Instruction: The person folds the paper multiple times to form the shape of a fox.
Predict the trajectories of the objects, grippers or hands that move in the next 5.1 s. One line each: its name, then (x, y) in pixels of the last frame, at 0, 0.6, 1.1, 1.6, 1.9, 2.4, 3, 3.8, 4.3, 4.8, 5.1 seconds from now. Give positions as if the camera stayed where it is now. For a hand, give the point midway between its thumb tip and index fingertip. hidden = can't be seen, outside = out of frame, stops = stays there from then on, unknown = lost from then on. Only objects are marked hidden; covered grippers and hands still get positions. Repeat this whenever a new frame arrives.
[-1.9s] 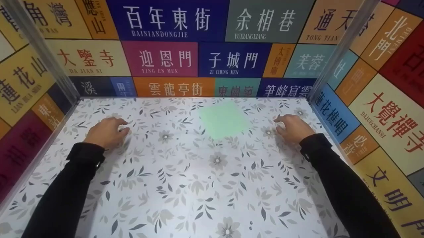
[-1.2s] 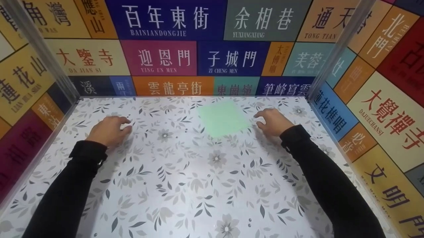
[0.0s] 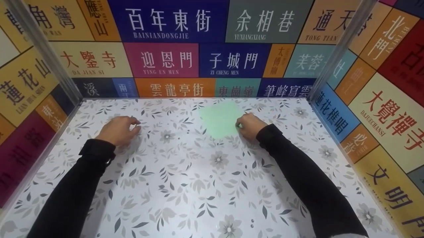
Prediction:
light green paper sheet: (223, 120) (220, 124) (218, 128) (217, 131) (215, 134) (212, 137) (212, 142) (213, 150) (214, 153) (216, 155) (216, 157)
left hand: (145, 123) (149, 124) (154, 125) (168, 127) (182, 131) (198, 136) (206, 142) (205, 147) (205, 151) (205, 155) (206, 158)
right hand: (241, 124) (240, 129) (239, 133) (238, 136) (237, 138) (234, 141) (232, 147) (233, 152) stops

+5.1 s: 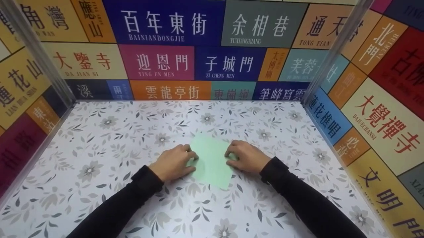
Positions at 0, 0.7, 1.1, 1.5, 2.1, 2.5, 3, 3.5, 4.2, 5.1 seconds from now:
light green paper sheet: (211, 160) (209, 164) (208, 165) (207, 166) (204, 164) stops
left hand: (201, 161) (200, 162) (201, 160) (200, 160) (200, 158) (200, 157) (200, 148) (196, 139) stops

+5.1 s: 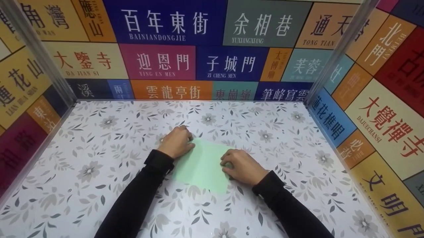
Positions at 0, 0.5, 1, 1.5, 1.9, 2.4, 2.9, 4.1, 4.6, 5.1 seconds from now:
light green paper sheet: (204, 165) (204, 165) (204, 164) (204, 164) (204, 165) (205, 165) (204, 165) (208, 170) (212, 170) (216, 170)
left hand: (197, 139) (197, 139) (199, 138) (202, 136) (203, 137) (203, 138) (202, 138) (209, 151) (213, 161) (215, 166)

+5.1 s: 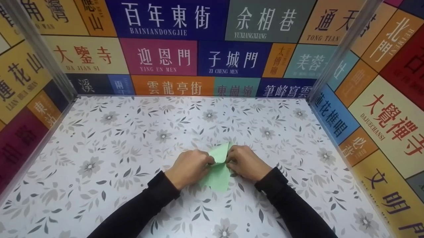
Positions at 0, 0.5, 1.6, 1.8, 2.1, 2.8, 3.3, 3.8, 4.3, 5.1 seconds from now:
left hand: (217, 162) (220, 165) (222, 171) (220, 172) (218, 172) (220, 176) (221, 178) (221, 179) (216, 173) (215, 174)
right hand: (231, 161) (231, 161) (228, 163) (228, 164) (228, 164) (230, 160) (229, 163) (228, 167) stops

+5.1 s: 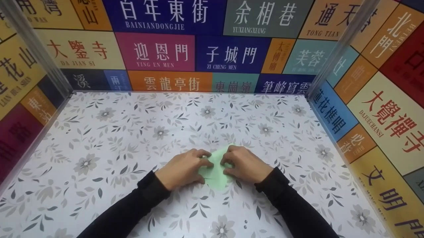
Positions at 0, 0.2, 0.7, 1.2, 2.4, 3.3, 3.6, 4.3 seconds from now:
left hand: (213, 171) (213, 170) (210, 164) (207, 160) (212, 170) (209, 173) (209, 175) (212, 176)

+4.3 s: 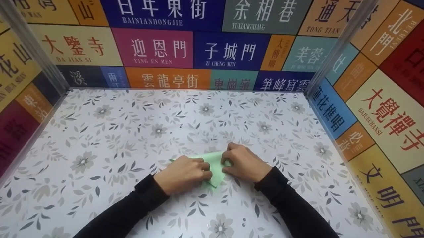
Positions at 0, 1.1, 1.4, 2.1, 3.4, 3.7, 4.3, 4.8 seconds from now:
light green paper sheet: (214, 166) (209, 156) stops
left hand: (210, 174) (207, 164) (207, 164) (209, 169) (207, 170) (207, 170) (208, 166) (208, 165)
right hand: (226, 164) (222, 153) (221, 156) (217, 162) (216, 165) (217, 165) (216, 165) (219, 151)

